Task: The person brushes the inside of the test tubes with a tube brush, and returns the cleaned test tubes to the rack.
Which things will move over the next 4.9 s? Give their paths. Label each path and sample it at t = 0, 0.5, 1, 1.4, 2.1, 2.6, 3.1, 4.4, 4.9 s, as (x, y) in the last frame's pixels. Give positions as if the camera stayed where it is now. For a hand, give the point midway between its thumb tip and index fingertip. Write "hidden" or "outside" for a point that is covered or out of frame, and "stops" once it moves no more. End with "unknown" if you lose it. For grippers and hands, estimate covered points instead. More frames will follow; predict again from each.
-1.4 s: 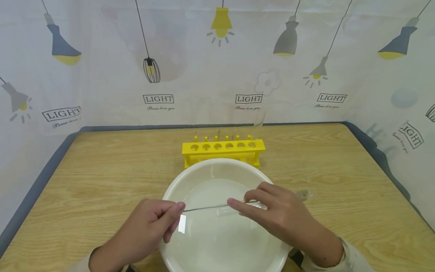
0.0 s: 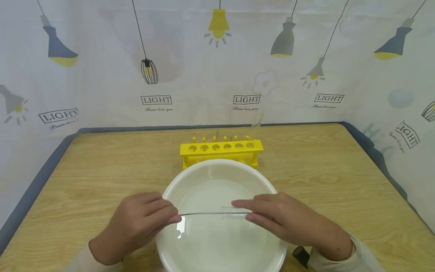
clear glass test tube: (265, 212) (268, 216) (266, 207) (267, 202) stops
wire-handled tube brush: (226, 213) (223, 215) (217, 204) (214, 200) (211, 200) (211, 200) (208, 199) (202, 195) (198, 195)
left hand: (180, 215) (177, 212) (170, 207) (165, 204) (163, 201) (167, 202) (163, 200) (158, 192) (155, 191)
right hand: (240, 207) (242, 209) (240, 203) (241, 201) stops

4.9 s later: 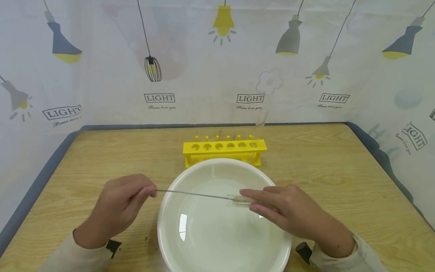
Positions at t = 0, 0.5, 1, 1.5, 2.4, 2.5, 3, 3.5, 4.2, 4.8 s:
wire-handled tube brush: (201, 194) (199, 193) (198, 189) (200, 190) (203, 193) (203, 193) (204, 194) (208, 195) (214, 199) (222, 202)
left hand: (158, 190) (154, 189) (153, 186) (159, 190) (160, 191) (160, 191) (161, 192) (162, 193) (167, 197) (171, 206)

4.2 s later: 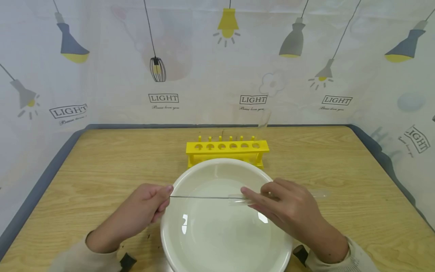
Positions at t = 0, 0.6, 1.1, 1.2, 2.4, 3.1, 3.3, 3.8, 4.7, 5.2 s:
clear glass test tube: (276, 198) (274, 201) (271, 202) (271, 203) (265, 212) (265, 216) (266, 216) (267, 217) (270, 206) (271, 202)
wire-handled tube brush: (217, 198) (224, 202) (230, 204) (231, 204) (239, 217) (238, 219) (237, 219) (233, 215) (226, 205) (221, 200)
left hand: (170, 196) (174, 204) (178, 207) (179, 208) (197, 227) (193, 226) (192, 225) (188, 219) (178, 214) (172, 206)
right hand: (246, 194) (243, 197) (241, 200) (241, 201) (235, 210) (238, 214) (239, 213) (241, 213) (243, 203) (244, 197)

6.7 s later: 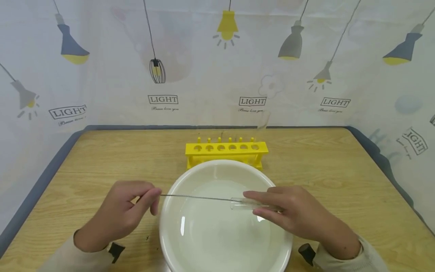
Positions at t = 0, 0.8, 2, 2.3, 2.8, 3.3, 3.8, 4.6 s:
clear glass test tube: (274, 206) (276, 196) (278, 190) (279, 191) (279, 194) (279, 194) (276, 196) (269, 203)
wire-handled tube brush: (205, 198) (198, 191) (199, 187) (201, 188) (204, 190) (207, 193) (214, 198) (224, 206)
left hand: (163, 198) (150, 191) (155, 189) (157, 191) (158, 192) (161, 193) (165, 199) (174, 211)
right hand: (248, 201) (250, 194) (253, 185) (253, 187) (250, 189) (249, 189) (247, 193) (239, 200)

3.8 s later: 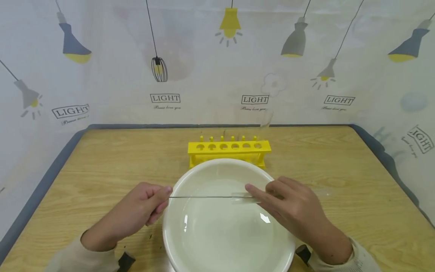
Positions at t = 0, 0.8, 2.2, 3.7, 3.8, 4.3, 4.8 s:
clear glass test tube: (280, 196) (273, 202) (268, 212) (267, 218) (268, 218) (269, 208) (272, 202)
wire-handled tube brush: (217, 197) (227, 206) (242, 216) (231, 217) (231, 217) (227, 208) (224, 204)
left hand: (168, 198) (177, 210) (200, 227) (183, 223) (183, 223) (178, 218) (175, 215)
right hand: (251, 192) (242, 199) (239, 210) (242, 214) (242, 214) (243, 206) (247, 199)

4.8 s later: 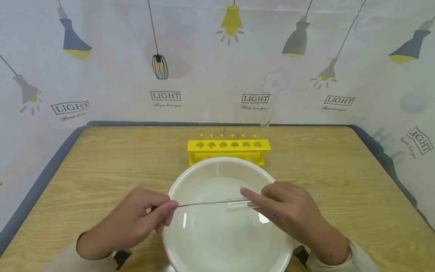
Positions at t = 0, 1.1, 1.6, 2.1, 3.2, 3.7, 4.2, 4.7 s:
clear glass test tube: (272, 200) (272, 199) (272, 201) (271, 200) (276, 190) (277, 192) stops
wire-handled tube brush: (224, 202) (217, 198) (214, 198) (207, 195) (206, 188) (209, 190) (212, 191) (217, 193)
left hand: (175, 213) (172, 204) (172, 199) (164, 197) (162, 191) (164, 193) (167, 195) (170, 196)
right hand: (247, 197) (246, 195) (246, 197) (246, 196) (250, 188) (250, 190) stops

